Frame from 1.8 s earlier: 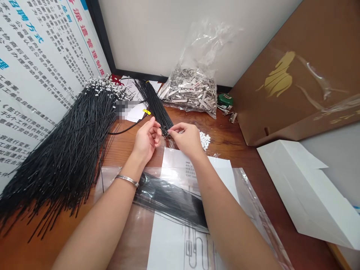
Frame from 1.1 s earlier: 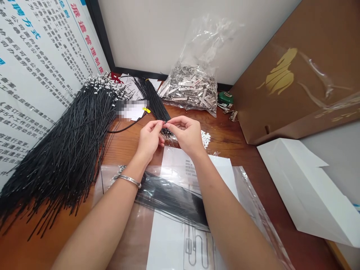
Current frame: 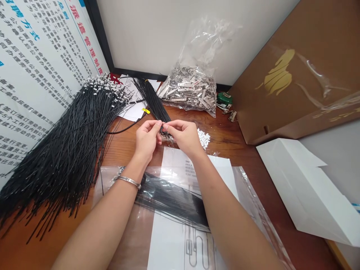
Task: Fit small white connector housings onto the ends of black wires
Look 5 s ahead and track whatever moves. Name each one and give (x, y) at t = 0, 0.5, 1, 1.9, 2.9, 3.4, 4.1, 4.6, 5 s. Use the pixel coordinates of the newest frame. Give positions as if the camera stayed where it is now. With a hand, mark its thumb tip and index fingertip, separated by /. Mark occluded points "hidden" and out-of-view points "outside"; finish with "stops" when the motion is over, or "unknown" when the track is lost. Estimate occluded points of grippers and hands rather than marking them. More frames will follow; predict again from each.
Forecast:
thin black wire: hidden hidden hidden hidden (151, 107) (154, 120) (176, 179) (166, 185) (155, 194)
left hand: (163, 121)/(161, 125) (164, 123)/(164, 126) (162, 123)/(162, 126) (161, 122)/(162, 125) (162, 124)/(162, 127) (159, 112)/(167, 124) (197, 165)/(189, 155) (175, 126)/(177, 137) (174, 131)/(177, 139)
right hand: (164, 126)/(163, 128) (161, 129)/(164, 134) (161, 130)/(164, 134) (162, 130)/(163, 135) (163, 128)/(160, 127) (184, 114)/(186, 112) (199, 112)/(203, 114) (175, 119)/(177, 116) (173, 119)/(174, 119)

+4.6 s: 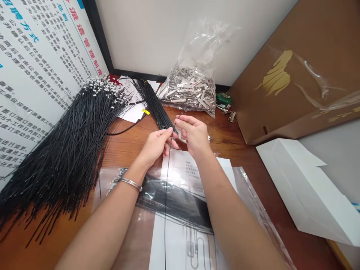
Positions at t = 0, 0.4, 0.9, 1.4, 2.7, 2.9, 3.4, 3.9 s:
thin black wire: (166, 187) (155, 197) (160, 197) (157, 201) (157, 198) (157, 198) (153, 199) (154, 199)
left hand: (175, 129)/(177, 140) (174, 133)/(177, 141) (170, 128)/(171, 133) (166, 128)/(166, 131) (171, 129)/(168, 131) (170, 129)/(168, 131) (170, 131)/(168, 135) (171, 133)/(170, 137)
right hand: (174, 122)/(177, 119) (173, 121)/(174, 121) (170, 124)/(170, 124) (203, 123)/(199, 121) (170, 128)/(169, 124) (170, 128)/(168, 123) (171, 131)/(171, 129) (173, 132)/(173, 130)

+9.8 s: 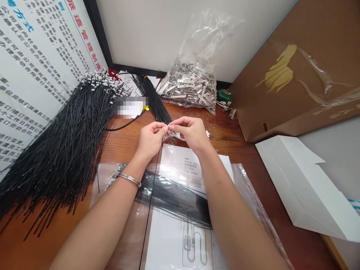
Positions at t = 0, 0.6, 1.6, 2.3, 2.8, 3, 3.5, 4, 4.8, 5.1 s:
thin black wire: (151, 197) (151, 196) (163, 146) hidden hidden hidden hidden hidden hidden hidden
thin black wire: hidden hidden hidden hidden hidden hidden (155, 99) (161, 102) (182, 115) (168, 142)
small white connector housing: (169, 125) (169, 123) (191, 114) hidden hidden hidden hidden hidden hidden hidden
left hand: (168, 127)/(169, 129) (169, 125)/(169, 127) (181, 131)/(178, 114) (78, 107)/(100, 99) (140, 99)/(155, 108) (156, 110)/(161, 120) (167, 121)/(165, 120) (168, 123)/(167, 114) (175, 125)/(174, 115) (179, 127)/(173, 136)
right hand: (169, 127)/(170, 127) (169, 125)/(170, 124) (191, 107)/(191, 112) unknown

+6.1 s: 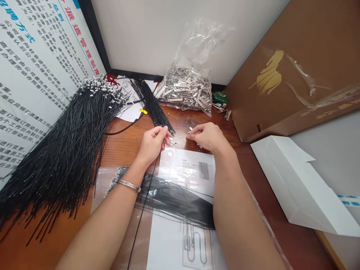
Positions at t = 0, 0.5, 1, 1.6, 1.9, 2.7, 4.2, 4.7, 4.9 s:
thin black wire: (146, 197) (141, 196) (139, 199) (138, 198) (139, 198) (138, 198) (146, 199) stops
small white connector housing: (188, 136) (170, 121) (168, 123) (167, 122) (169, 121) (169, 121) (167, 123) stops
left hand: (170, 126)/(170, 136) (169, 127)/(169, 130) (170, 126)/(167, 130) (170, 126)/(168, 130) (168, 125)/(171, 130) (170, 127)/(170, 130) (168, 126)/(167, 128) stops
right hand: (188, 136)/(191, 138) (171, 123)/(172, 122) (168, 125)/(169, 123) (166, 125)/(167, 123) (169, 122)/(170, 120) (172, 119)/(173, 119) (167, 125)/(167, 124) stops

